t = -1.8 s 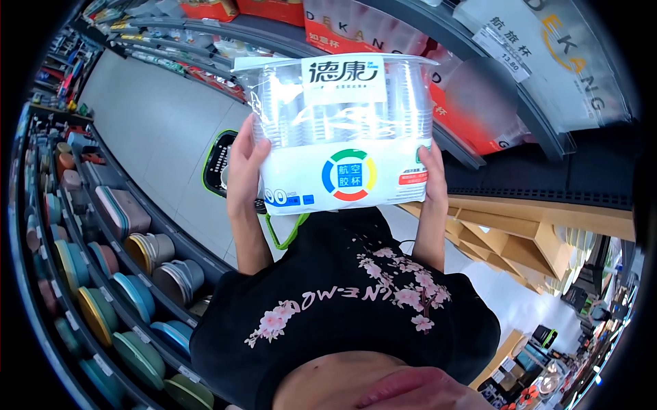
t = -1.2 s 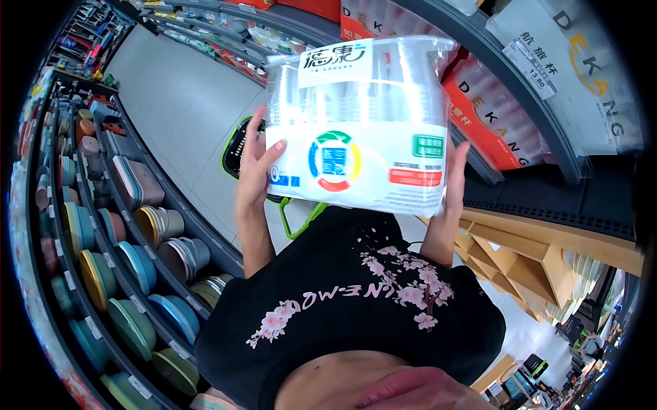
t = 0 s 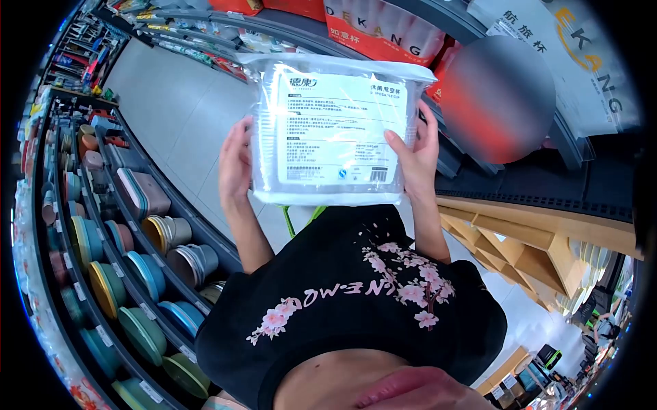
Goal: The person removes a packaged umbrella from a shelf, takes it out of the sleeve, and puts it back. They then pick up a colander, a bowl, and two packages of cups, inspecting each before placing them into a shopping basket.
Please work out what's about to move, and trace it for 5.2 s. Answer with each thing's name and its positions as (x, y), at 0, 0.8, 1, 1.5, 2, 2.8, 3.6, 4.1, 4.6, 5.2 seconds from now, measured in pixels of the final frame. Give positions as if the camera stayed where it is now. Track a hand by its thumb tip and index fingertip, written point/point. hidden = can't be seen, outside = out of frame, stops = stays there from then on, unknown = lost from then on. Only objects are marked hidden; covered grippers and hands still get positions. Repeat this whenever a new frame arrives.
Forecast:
pack of clear plastic cups: (334, 131) (360, 122) (362, 123) (379, 124) (368, 121) (414, 139) (441, 146) (428, 132) stops
left hand: (236, 128)/(252, 117) (291, 146)/(298, 111) (318, 143)/(307, 93) (310, 140)/(310, 128) (301, 147)/(294, 113) (368, 139)/(377, 121) (426, 131)/(427, 115) (372, 122)/(368, 105) (306, 143)/(297, 142) (282, 69)/(277, 65)
right hand: (387, 134)/(415, 104) (404, 132)/(397, 124) (376, 129)/(352, 129) (369, 133)/(323, 160) (467, 117)/(417, 107) (428, 161)/(445, 144) (455, 158)/(467, 155) (421, 148)/(430, 152) (342, 96)/(359, 91) (328, 72)/(349, 66)

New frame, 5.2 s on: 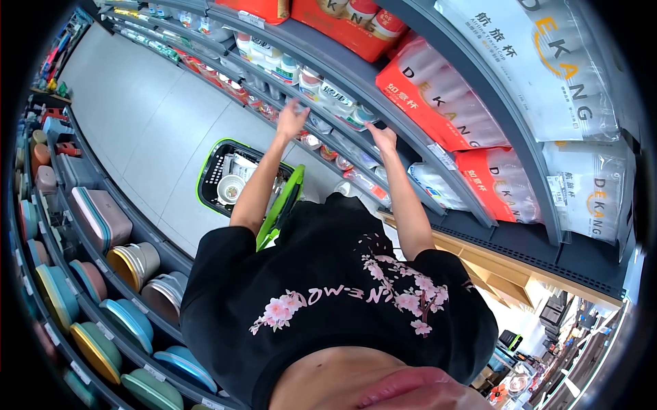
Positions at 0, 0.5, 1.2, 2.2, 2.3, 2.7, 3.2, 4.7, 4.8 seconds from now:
pack of multicolored paper cups: (331, 100) (333, 99) (332, 124) (334, 139) (336, 137) (348, 136) (281, 116) (307, 193) (305, 195)
left hand: (308, 108)/(298, 99) (315, 78)/(293, 57) (296, 115)/(282, 89) (258, 176)/(244, 111) (265, 168)/(245, 114) (281, 141)/(279, 126) (317, 158)/(340, 147) (281, 205)/(260, 196) (281, 207)/(261, 208)
right hand: (365, 124)/(383, 118) (369, 116)/(379, 110) (381, 151)/(386, 144) (415, 170)/(402, 152) (418, 170)/(405, 149) (432, 185)/(399, 148) (340, 182)/(349, 155) (329, 176)/(334, 160) (324, 173)/(329, 163)

